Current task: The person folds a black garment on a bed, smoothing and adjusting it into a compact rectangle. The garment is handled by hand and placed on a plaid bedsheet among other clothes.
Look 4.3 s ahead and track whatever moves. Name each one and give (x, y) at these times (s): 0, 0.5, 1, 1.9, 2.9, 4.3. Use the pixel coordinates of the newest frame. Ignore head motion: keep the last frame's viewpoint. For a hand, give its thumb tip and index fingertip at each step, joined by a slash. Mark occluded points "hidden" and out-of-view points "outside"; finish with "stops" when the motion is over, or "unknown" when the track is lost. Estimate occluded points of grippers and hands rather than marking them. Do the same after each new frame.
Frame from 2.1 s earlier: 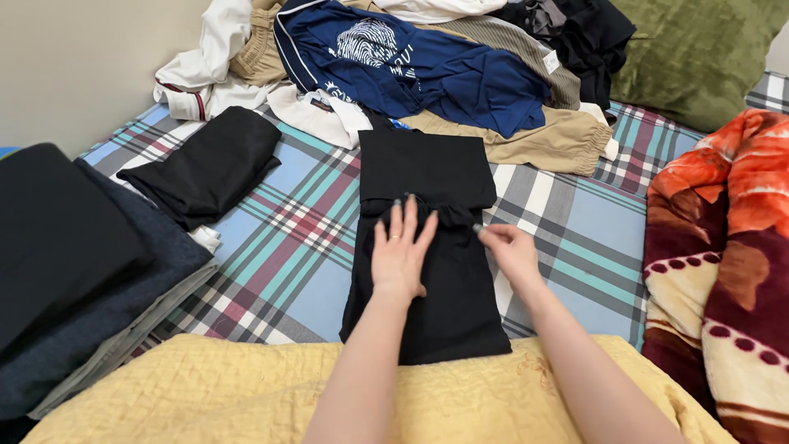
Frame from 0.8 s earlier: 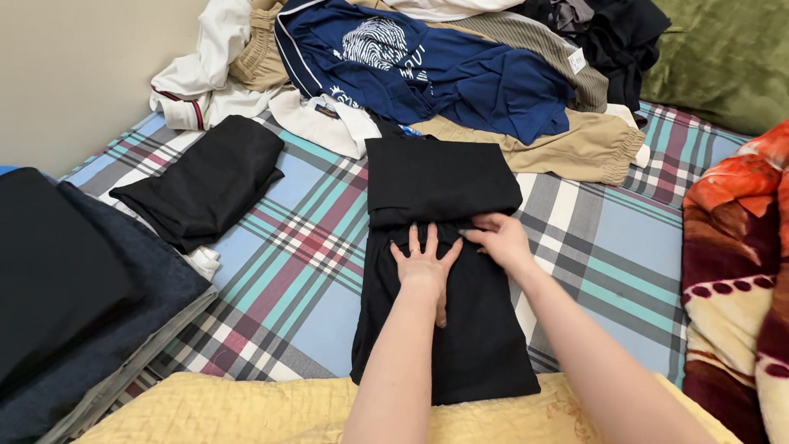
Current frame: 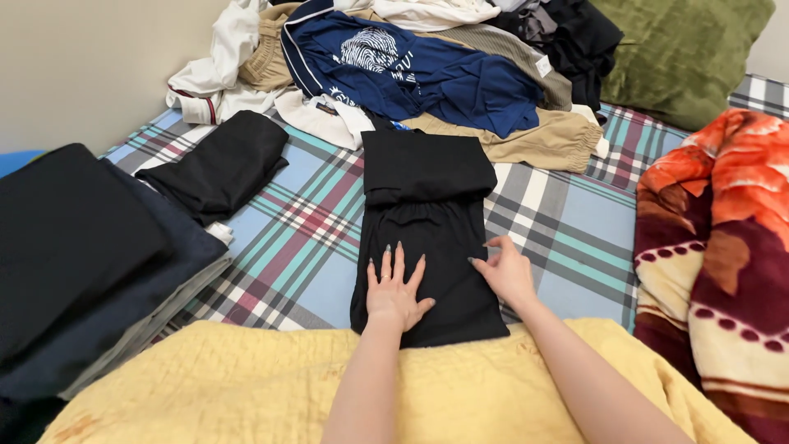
left hand: (434, 300)/(421, 259) (395, 302)/(378, 259) (375, 296)/(362, 292) (421, 285)/(421, 248) (427, 261)/(413, 224) (493, 267)/(491, 236)
right hand: (475, 263)/(489, 246) (464, 311)/(481, 303) (484, 313)/(498, 308) (428, 284)/(428, 251) (429, 249)/(437, 217) (498, 251)/(509, 239)

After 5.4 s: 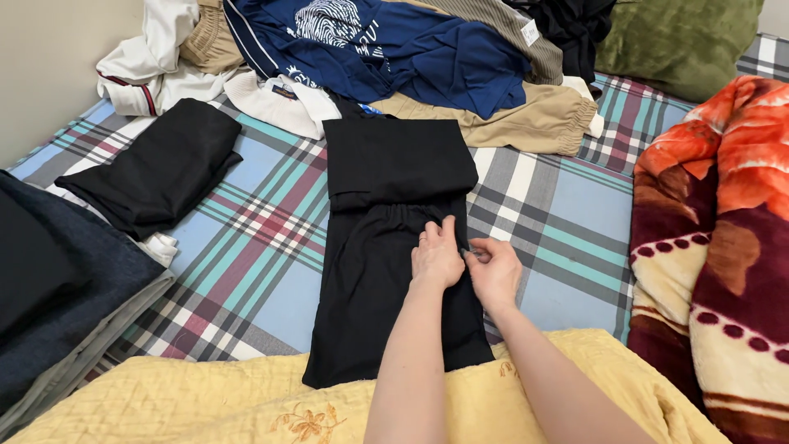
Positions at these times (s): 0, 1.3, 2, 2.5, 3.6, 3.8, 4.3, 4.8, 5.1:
black pants: (399, 247) (401, 249) (399, 254) (401, 257) (416, 247) (415, 235) (411, 230) stops
left hand: (458, 256)/(451, 222) (459, 263)/(440, 208) (434, 371)/(417, 293) (399, 380)/(418, 328) (355, 285)/(369, 273) (347, 262)/(354, 252) (358, 250)/(335, 247) (353, 257)/(333, 244) (363, 251)/(361, 209)
right hand: (468, 256)/(473, 243) (474, 248)/(478, 236) (418, 359)/(412, 304) (453, 393)/(434, 344) (488, 282)/(487, 275) (473, 255)/(472, 250) (473, 244)/(473, 251) (478, 247)/(481, 255) (471, 240)/(480, 222)

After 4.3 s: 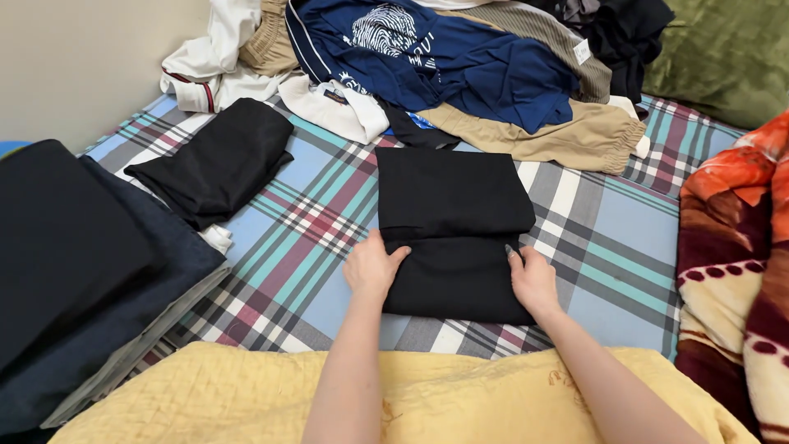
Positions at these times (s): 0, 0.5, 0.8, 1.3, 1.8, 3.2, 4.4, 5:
black pants: (454, 236) (453, 236) (453, 234) (451, 239) (453, 240) (456, 232) (452, 169) (454, 178)
left hand: (405, 251)/(382, 248) (399, 258)/(379, 245) (410, 253)/(412, 212) (454, 296)/(449, 248) (422, 252)/(399, 237) (465, 276)/(473, 263) (452, 199)/(466, 159) (471, 182)/(460, 173)
right hand: (513, 253)/(512, 260) (520, 256)/(521, 264) (515, 248)/(526, 231) (470, 272)/(486, 238) (490, 248)/(501, 234) (480, 219)/(465, 192) (503, 140)/(499, 154) (492, 193)/(498, 186)

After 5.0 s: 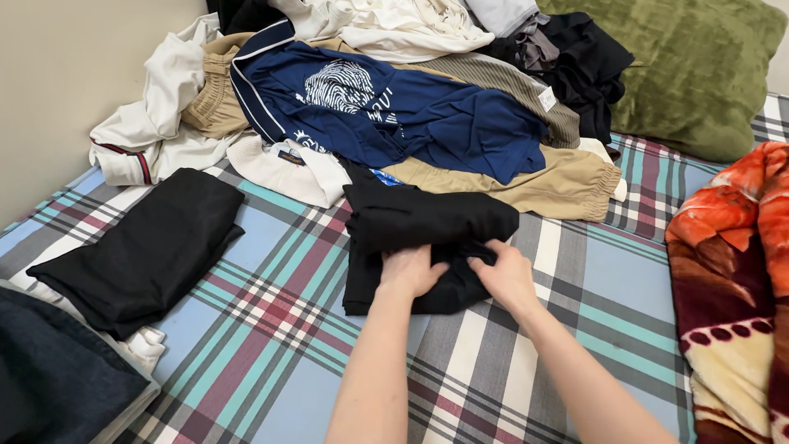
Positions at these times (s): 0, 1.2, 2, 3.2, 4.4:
black pants: (427, 247) (436, 250) (439, 250) (434, 260) (424, 274)
left hand: (446, 258)/(434, 242) (421, 273)/(417, 271) (434, 246)/(386, 250) (384, 258)/(354, 284) (390, 300)/(339, 271)
right hand: (473, 260)/(479, 248) (450, 277)/(462, 262) (446, 277)/(464, 261) (458, 294)/(470, 287) (506, 270)/(508, 275)

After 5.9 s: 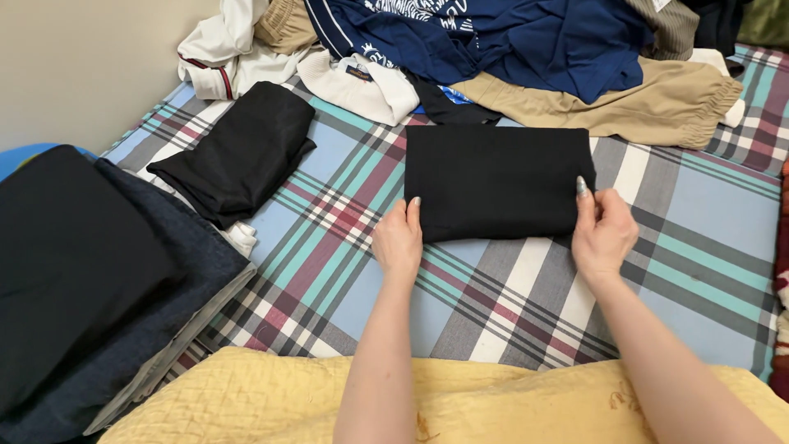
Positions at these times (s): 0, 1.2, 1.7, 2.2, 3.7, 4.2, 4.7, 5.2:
black pants: (498, 183) (493, 189) (470, 196) (431, 221) (429, 217) (435, 220) (433, 219) (439, 220)
left hand: (417, 200)/(409, 225) (489, 170)/(468, 146) (458, 179)/(398, 174) (415, 203)/(380, 157) (419, 192)/(423, 160) (426, 204)/(408, 174) (404, 200)/(379, 175) (421, 214)/(404, 178)
right hand: (584, 192)/(590, 207) (504, 173)/(514, 152) (501, 177)/(540, 153) (474, 205)/(504, 173) (510, 191)/(524, 174) (439, 201)/(450, 172) (454, 193)/(469, 169) (422, 204)/(427, 177)

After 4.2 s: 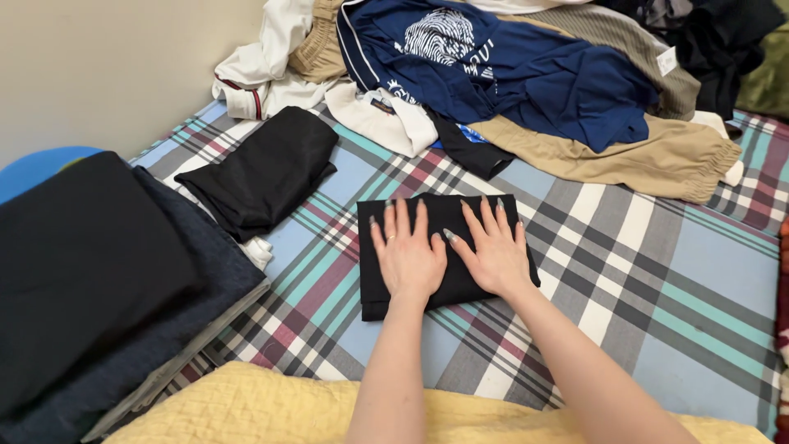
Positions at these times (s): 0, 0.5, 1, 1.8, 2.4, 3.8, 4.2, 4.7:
black pants: (445, 253) (443, 251) (450, 254) (452, 243) (453, 241) (451, 244) (461, 250) (459, 253)
left hand: (437, 235)/(421, 203) (416, 230)/(392, 202) (432, 246)/(418, 208) (432, 241)/(409, 200) (433, 240)/(412, 201) (407, 230)/(359, 219) (412, 248)/(376, 256) (493, 267)/(484, 226)
right hand: (451, 234)/(464, 205) (467, 227)/(482, 203) (435, 236)/(440, 209) (472, 205)/(491, 180) (437, 213)/(450, 190) (504, 226)/(528, 210) (542, 242)/(549, 228) (558, 242)/(558, 255)

